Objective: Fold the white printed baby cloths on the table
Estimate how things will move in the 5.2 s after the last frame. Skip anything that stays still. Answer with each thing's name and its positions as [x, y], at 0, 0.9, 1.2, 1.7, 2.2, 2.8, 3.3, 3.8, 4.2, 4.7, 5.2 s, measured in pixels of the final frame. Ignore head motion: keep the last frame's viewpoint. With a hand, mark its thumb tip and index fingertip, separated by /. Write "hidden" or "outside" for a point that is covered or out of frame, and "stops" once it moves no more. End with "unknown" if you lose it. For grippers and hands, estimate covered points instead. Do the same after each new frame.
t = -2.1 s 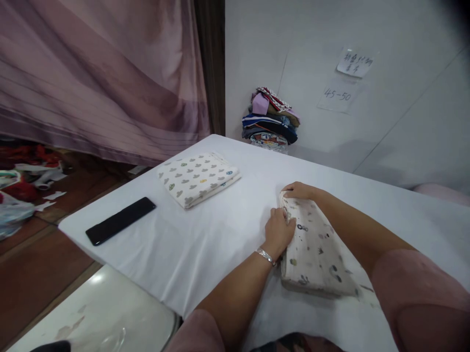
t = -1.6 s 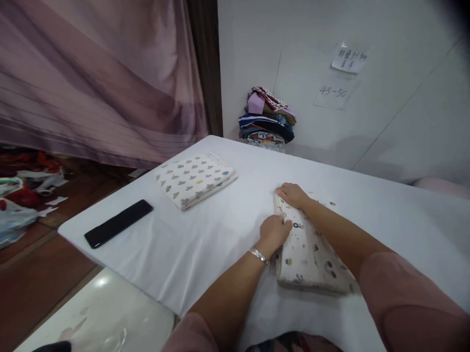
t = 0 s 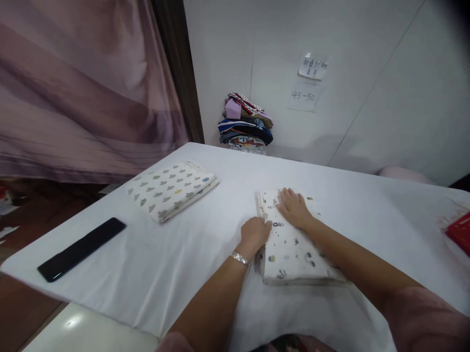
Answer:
left hand: [269, 221]/[264, 228] [268, 222]/[265, 228] [269, 223]/[265, 228] [269, 222]/[266, 228] [267, 219]/[265, 228] [267, 201]/[263, 206] [262, 201]/[259, 205] [267, 231]/[264, 235] [267, 257]/[263, 261] [277, 261]/[268, 255] [280, 267]/[271, 262]
right hand: [277, 205]/[278, 194] [265, 194]/[263, 194] [264, 191]/[261, 192] [265, 195]/[263, 189] [266, 209]/[262, 201] [286, 239]/[285, 223] [285, 239]/[282, 224] [285, 237]/[283, 222] [306, 279]/[296, 252] [348, 276]/[337, 254] [353, 277]/[342, 257]

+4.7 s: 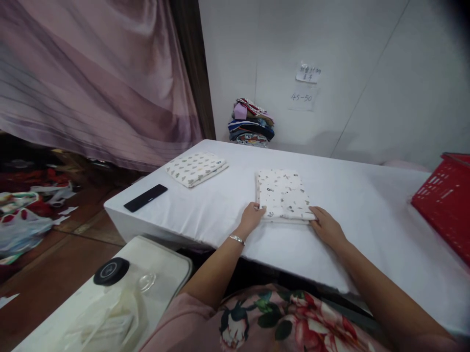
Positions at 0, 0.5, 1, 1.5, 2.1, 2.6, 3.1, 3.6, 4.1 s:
left hand: [265, 208]/[260, 207] [266, 210]/[261, 210] [261, 206]/[259, 203] [262, 209]/[263, 211] [265, 204]/[264, 209] [263, 209]/[264, 215] [267, 204]/[266, 211] [262, 198]/[261, 202] [261, 200]/[262, 203]
right hand: [314, 219]/[309, 208] [318, 221]/[314, 211] [283, 215]/[280, 205] [267, 206]/[268, 208] [268, 202]/[268, 208] [269, 204]/[266, 203] [286, 198]/[283, 196] [291, 204]/[288, 201] [291, 205]/[287, 201]

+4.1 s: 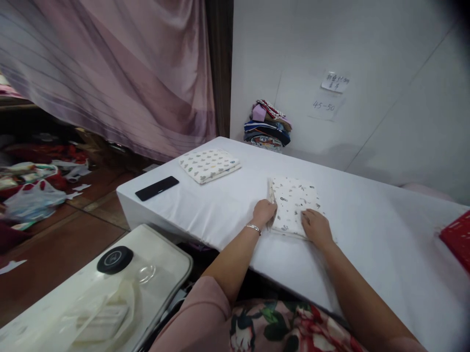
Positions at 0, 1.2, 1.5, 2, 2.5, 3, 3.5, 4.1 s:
left hand: [274, 208]/[274, 211] [272, 200]/[274, 202] [277, 198]/[275, 203] [274, 203]/[274, 203] stops
right hand: [305, 218]/[301, 213] [276, 207]/[273, 200] [283, 187]/[277, 184] [277, 180]/[273, 178] [275, 179]/[275, 179] [275, 177]/[274, 177] [275, 180]/[269, 177] [276, 181]/[271, 181]

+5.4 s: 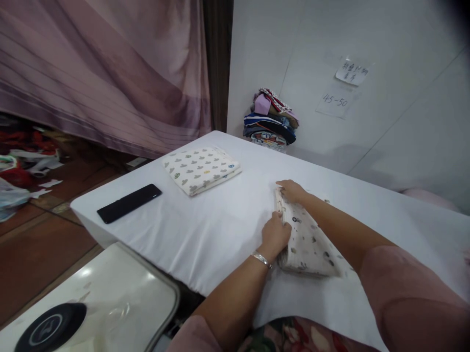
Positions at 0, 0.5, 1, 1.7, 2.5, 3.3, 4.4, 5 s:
white baby cloth with small cartoon prints: [307, 232] [308, 228] [312, 229] [317, 231] [314, 230] [355, 254] [353, 254] [360, 260]
left hand: [285, 224]/[280, 215] [284, 223]/[280, 215] [287, 223]/[282, 217] [296, 220]/[296, 215] [293, 219]/[294, 213] [341, 258]/[329, 256] [307, 221]/[305, 220] [320, 254]/[321, 237]
right hand: [283, 191]/[276, 183] [286, 208]/[281, 200] [292, 235]/[286, 222] [290, 243]/[285, 227] [347, 258]/[349, 244] [350, 262]/[345, 246] [384, 295]/[384, 277] [368, 296]/[364, 273]

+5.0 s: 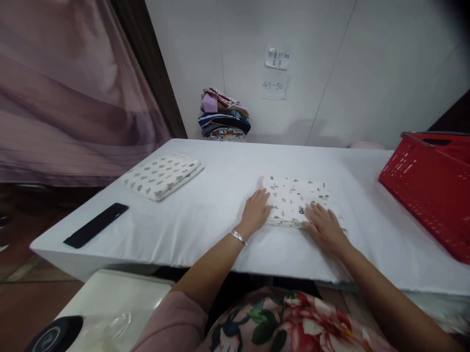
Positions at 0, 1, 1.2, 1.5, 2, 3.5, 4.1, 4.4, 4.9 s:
white baby cloth with small cartoon prints: [297, 201] [299, 202] [297, 202] [298, 202] [295, 201] [275, 205] stops
left hand: [270, 207]/[270, 196] [274, 222]/[276, 219] [274, 219]/[275, 221] [274, 219]/[273, 222] [277, 211]/[277, 202] [247, 194]/[240, 187] [260, 192]/[255, 181] stops
right hand: [308, 223]/[305, 210] [297, 221]/[290, 218] [297, 222]/[290, 219] [298, 226]/[289, 219] [313, 215]/[307, 206] [302, 198]/[307, 185] [283, 191]/[285, 183] [259, 186]/[260, 177] [261, 191]/[262, 182]

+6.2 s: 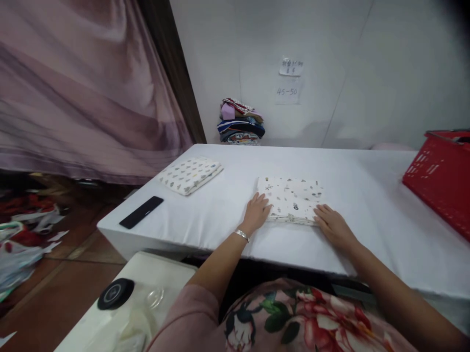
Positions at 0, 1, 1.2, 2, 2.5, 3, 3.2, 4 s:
left hand: [270, 206]/[271, 202] [264, 211]/[258, 215] [260, 211]/[257, 215] [258, 208]/[255, 211] [271, 203]/[268, 194] [274, 190]/[269, 181] [272, 191]/[267, 182] [260, 186]/[255, 182]
right hand: [316, 218]/[312, 210] [334, 218]/[333, 219] [333, 217]/[333, 218] [330, 215]/[333, 224] [309, 209]/[308, 199] [300, 193]/[301, 184] [300, 189]/[302, 182] [312, 192]/[317, 186]

